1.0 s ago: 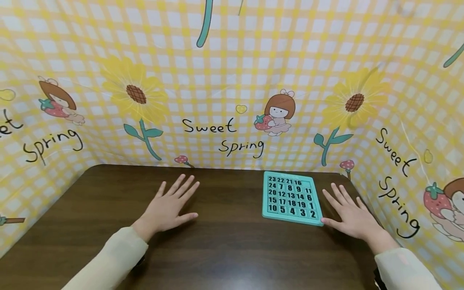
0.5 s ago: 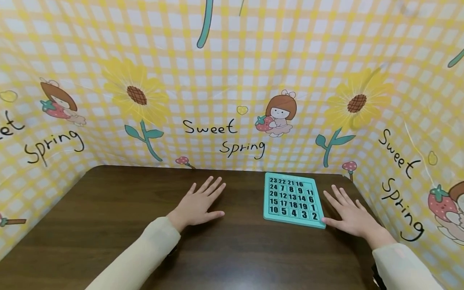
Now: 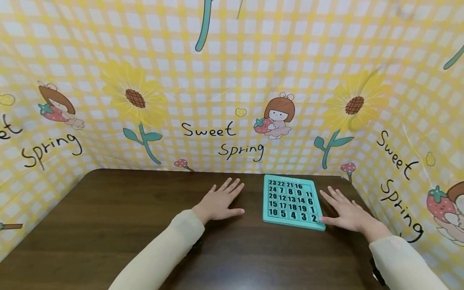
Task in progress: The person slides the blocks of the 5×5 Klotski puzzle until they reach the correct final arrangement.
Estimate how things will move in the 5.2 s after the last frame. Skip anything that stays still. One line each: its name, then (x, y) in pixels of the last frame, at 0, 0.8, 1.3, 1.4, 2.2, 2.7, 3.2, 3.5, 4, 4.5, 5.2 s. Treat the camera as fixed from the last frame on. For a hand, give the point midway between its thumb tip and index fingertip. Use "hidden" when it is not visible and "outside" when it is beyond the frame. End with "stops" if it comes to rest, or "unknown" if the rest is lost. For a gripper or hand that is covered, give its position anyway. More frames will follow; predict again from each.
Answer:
teal number puzzle board: (292, 201) (292, 202) (292, 203) (292, 203) (289, 204) (284, 206) (278, 208) (272, 209) (264, 214) (253, 221) (241, 227)
number 11 tile: (309, 194) (309, 194) (309, 194) (309, 194) (306, 196) (302, 198) (295, 199) (290, 201) (282, 204) (271, 210) (260, 215)
number 6 tile: (310, 201) (310, 201) (310, 201) (310, 201) (308, 203) (303, 205) (297, 207) (291, 208) (284, 212) (273, 219) (262, 224)
number 1 tile: (312, 209) (312, 209) (312, 209) (312, 209) (310, 211) (305, 214) (299, 216) (294, 217) (286, 222) (275, 229) (264, 235)
number 2 tile: (314, 218) (314, 218) (314, 218) (314, 218) (312, 220) (307, 223) (300, 225) (295, 227) (288, 232) (277, 239) (266, 246)
number 3 tile: (304, 217) (304, 217) (304, 217) (304, 217) (301, 219) (296, 222) (289, 223) (284, 226) (277, 232) (266, 239) (254, 247)
number 4 tile: (294, 215) (294, 215) (294, 215) (294, 215) (291, 217) (286, 220) (279, 223) (274, 226) (266, 231) (254, 240) (242, 248)
number 5 tile: (283, 213) (283, 213) (283, 213) (283, 213) (281, 215) (275, 219) (269, 221) (263, 225) (255, 231) (243, 240) (231, 248)
number 10 tile: (273, 212) (273, 212) (273, 212) (273, 212) (270, 214) (265, 218) (258, 221) (252, 224) (244, 231) (231, 240) (218, 249)
number 15 tile: (273, 204) (273, 204) (273, 204) (273, 204) (270, 206) (264, 209) (258, 212) (252, 215) (244, 221) (232, 229) (218, 237)
number 20 tile: (273, 196) (273, 196) (273, 196) (273, 196) (270, 198) (265, 201) (258, 204) (253, 206) (244, 211) (232, 219) (219, 226)
number 24 tile: (273, 189) (273, 189) (273, 189) (273, 189) (270, 191) (265, 193) (258, 196) (252, 197) (244, 203) (232, 210) (220, 216)
number 23 tile: (273, 182) (273, 182) (273, 182) (273, 182) (270, 184) (265, 186) (258, 188) (252, 190) (244, 195) (232, 201) (219, 206)
number 22 tile: (281, 184) (281, 184) (281, 184) (281, 184) (279, 185) (273, 187) (267, 189) (262, 191) (253, 196) (241, 201) (230, 206)
number 21 tile: (290, 184) (290, 184) (290, 184) (290, 184) (288, 186) (282, 188) (276, 190) (271, 191) (263, 195) (251, 201) (239, 206)
number 16 tile: (299, 186) (299, 186) (299, 186) (299, 186) (296, 187) (291, 189) (284, 191) (279, 193) (271, 196) (260, 201) (249, 206)
right hand: (311, 203) (308, 208) (307, 209) (307, 209) (305, 211) (299, 213) (293, 214) (288, 216) (280, 220) (271, 228) (260, 236)

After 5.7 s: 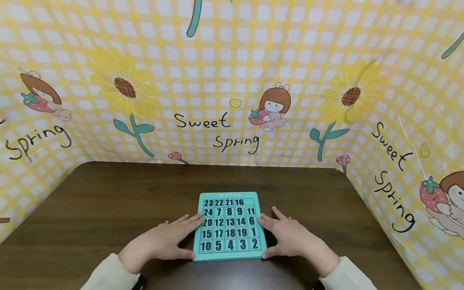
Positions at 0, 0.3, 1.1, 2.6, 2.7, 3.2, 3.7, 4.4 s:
left hand: (195, 235) (192, 236) (194, 226) unknown
right hand: (250, 235) (247, 237) (247, 226) unknown

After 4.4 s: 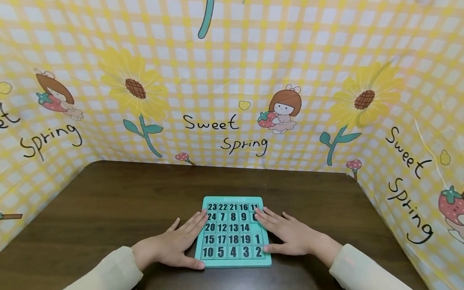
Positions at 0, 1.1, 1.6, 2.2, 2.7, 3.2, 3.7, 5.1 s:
number 1 tile: (257, 239) (256, 227) stops
number 2 tile: (258, 251) (258, 251) (258, 251) (257, 241) stops
number 3 tile: (246, 252) (246, 252) (246, 252) (246, 252) (246, 252) (246, 251) (258, 251) hidden
number 4 tile: (233, 252) (233, 252) (233, 252) (233, 252) (233, 252) (233, 252) (233, 252) (246, 251)
right hand: (250, 229) (251, 241) (254, 261) (253, 258) (249, 258) (245, 269) (257, 271) (243, 266)

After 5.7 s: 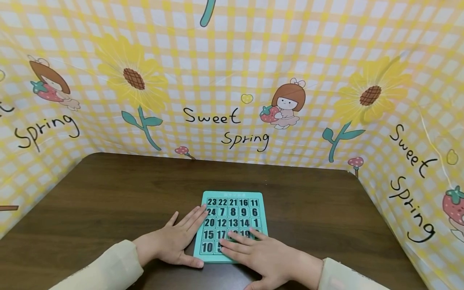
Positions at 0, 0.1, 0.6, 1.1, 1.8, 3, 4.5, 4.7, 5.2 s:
number 5 tile: (221, 247) (222, 247) (232, 248) hidden hidden hidden hidden (233, 248) (233, 248)
number 10 tile: (207, 247) (207, 247) (207, 247) (207, 248) (220, 247) hidden hidden (220, 248) (220, 248)
number 15 tile: (209, 234) (209, 234) (209, 234) (209, 234) (209, 234) (206, 248) stops
number 20 tile: (210, 222) (210, 222) (210, 222) (210, 222) (210, 222) (210, 222) hidden (208, 235) (208, 235)
right hand: (223, 265) (225, 265) (232, 265) (212, 266) (226, 266) (210, 268) unknown

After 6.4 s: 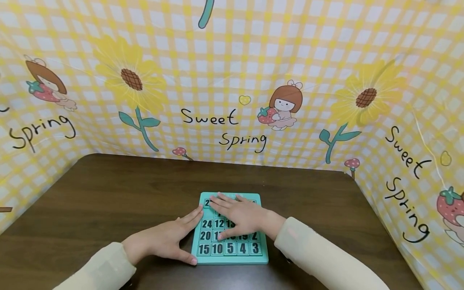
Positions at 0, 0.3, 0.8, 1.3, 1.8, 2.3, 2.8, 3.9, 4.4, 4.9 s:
number 23 tile: (210, 203) (209, 206) (209, 212) stops
number 22 tile: hidden hidden hidden (219, 203) (216, 203) (213, 203) stops
number 21 tile: (231, 203) (231, 203) (231, 203) hidden hidden hidden (231, 204) hidden (220, 203) (220, 203)

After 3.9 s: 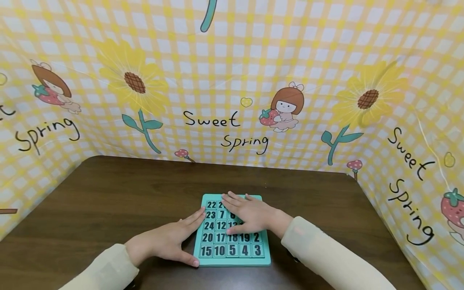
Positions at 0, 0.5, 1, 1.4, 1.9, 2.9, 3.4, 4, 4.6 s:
number 6 tile: hidden hidden hidden hidden (255, 215) (255, 215) (255, 215) (255, 212) (254, 205)
number 16 tile: hidden (244, 205) (239, 206) (236, 206) stops

